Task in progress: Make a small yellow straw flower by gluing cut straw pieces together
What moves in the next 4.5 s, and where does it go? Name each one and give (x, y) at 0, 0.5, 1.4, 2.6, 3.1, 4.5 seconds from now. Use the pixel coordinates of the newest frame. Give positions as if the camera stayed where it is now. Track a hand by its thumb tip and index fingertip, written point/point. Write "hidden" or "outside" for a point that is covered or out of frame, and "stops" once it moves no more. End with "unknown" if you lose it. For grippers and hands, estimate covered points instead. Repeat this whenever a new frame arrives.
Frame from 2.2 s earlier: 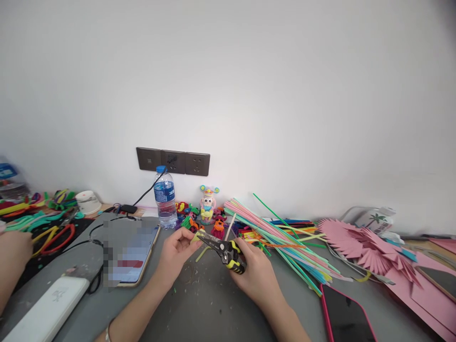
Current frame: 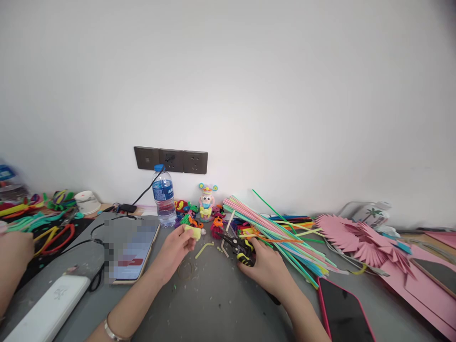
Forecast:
small yellow straw bundle: (192, 232) (198, 233) (213, 249) (214, 254) (219, 249) (216, 255)
left hand: (195, 228)/(193, 234) (203, 239)/(200, 232) (214, 254)/(213, 250) (203, 243)/(201, 262) (208, 249)/(206, 243) (218, 264)/(214, 252)
right hand: (242, 262)/(245, 245) (236, 257)/(245, 241) (227, 249)/(225, 256) (216, 261)/(212, 254) (221, 254)/(218, 249) (217, 257)/(217, 256)

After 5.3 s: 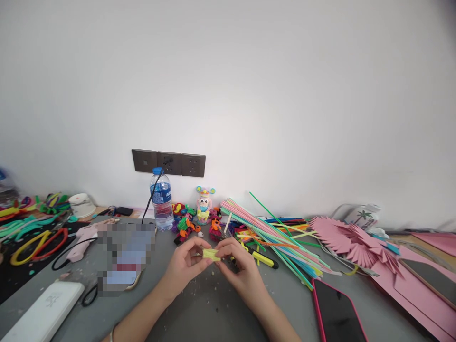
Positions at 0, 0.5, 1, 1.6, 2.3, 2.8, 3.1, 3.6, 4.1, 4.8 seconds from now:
small yellow straw bundle: (212, 255) (213, 256) (214, 254) (214, 255) (214, 257) (214, 259) (214, 262) (213, 258) (216, 269) (218, 275)
left hand: (211, 258)/(210, 251) (209, 256)/(209, 254) (208, 257)/(211, 253) (209, 256)/(209, 255) (209, 260)/(211, 257) (212, 263)/(209, 266) (211, 261)/(208, 265) (210, 250)/(204, 257) (216, 257)/(212, 263) (227, 284)/(222, 273)
right hand: (218, 259)/(217, 260) (220, 259)/(220, 261) (220, 257)/(221, 258) (218, 258)/(220, 258) (217, 259)/(220, 260) (219, 259)/(221, 260) (218, 259)/(222, 261) (215, 263)/(212, 257) (218, 259)/(220, 267) (221, 256)/(225, 275)

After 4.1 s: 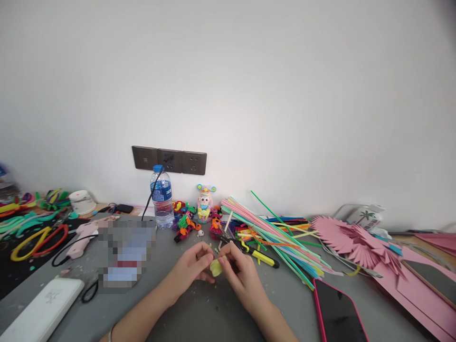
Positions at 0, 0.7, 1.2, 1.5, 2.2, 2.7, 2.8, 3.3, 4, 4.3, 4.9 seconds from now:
left hand: (216, 256)/(212, 262) (227, 282)/(222, 271) (220, 280)/(219, 274) (221, 277)/(223, 282) (224, 282)/(227, 288) (225, 285)/(223, 279) (222, 280)/(221, 282) (223, 282)/(224, 292) (226, 289)/(222, 275) (220, 278)/(220, 276) (221, 278)/(219, 286)
right hand: (219, 258)/(220, 265) (222, 254)/(225, 274) (218, 255)/(227, 276) (214, 262)/(226, 276) (217, 261)/(226, 284) (216, 259)/(227, 280) (215, 261)/(228, 280) (218, 263)/(230, 283) (218, 254)/(226, 277) stops

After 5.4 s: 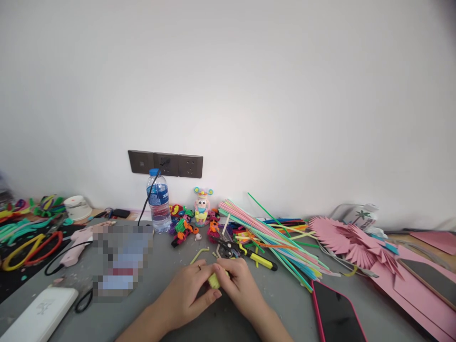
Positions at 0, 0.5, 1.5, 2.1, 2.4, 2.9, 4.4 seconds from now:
left hand: (222, 291)/(219, 287) (216, 277)/(211, 286) (216, 281)/(215, 292) (217, 284)/(220, 291) (225, 299)/(219, 281) (218, 286)/(212, 283) (221, 286)/(211, 287)

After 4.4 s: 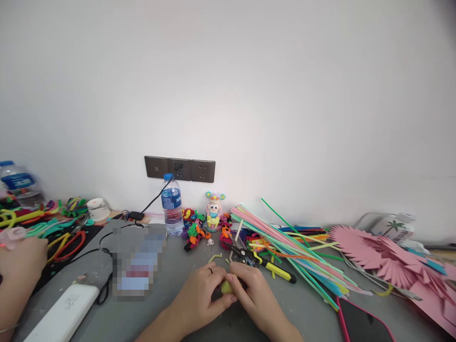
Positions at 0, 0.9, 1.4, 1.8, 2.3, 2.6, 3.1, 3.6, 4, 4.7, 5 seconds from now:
small yellow straw bundle: (227, 287) (226, 284) (227, 284) (226, 281) (228, 279) (225, 274) (224, 266) (223, 265) (224, 268) (225, 271) (225, 272)
left hand: (237, 294)/(226, 294) (233, 290)/(228, 293) (233, 290)/(229, 293) (232, 288)/(231, 284) (232, 284)/(226, 287) (228, 277)/(223, 281) (226, 269)/(223, 264) (225, 270)/(219, 266) (225, 270)/(219, 271) (230, 274)/(218, 278) (231, 276)/(218, 280)
right hand: (225, 272)/(238, 289) (227, 271)/(242, 291) (227, 271)/(240, 292) (228, 269)/(236, 291) (229, 265)/(238, 287) (229, 267)/(233, 279) (230, 267)/(227, 269) (229, 268)/(227, 272) (228, 270)/(228, 277) stops

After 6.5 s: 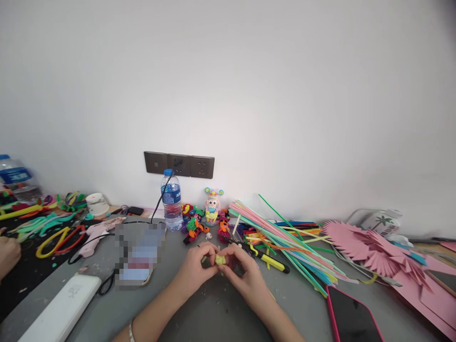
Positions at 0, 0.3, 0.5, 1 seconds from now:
small yellow straw bundle: (220, 259) (214, 247) (214, 248) (215, 252)
left hand: (219, 264)/(210, 265) (216, 251)/(203, 256) (218, 252)/(208, 259) (217, 260)/(202, 255)
right hand: (221, 261)/(219, 260) (228, 257)/(223, 254) (201, 258)/(188, 254) (162, 229)/(145, 228)

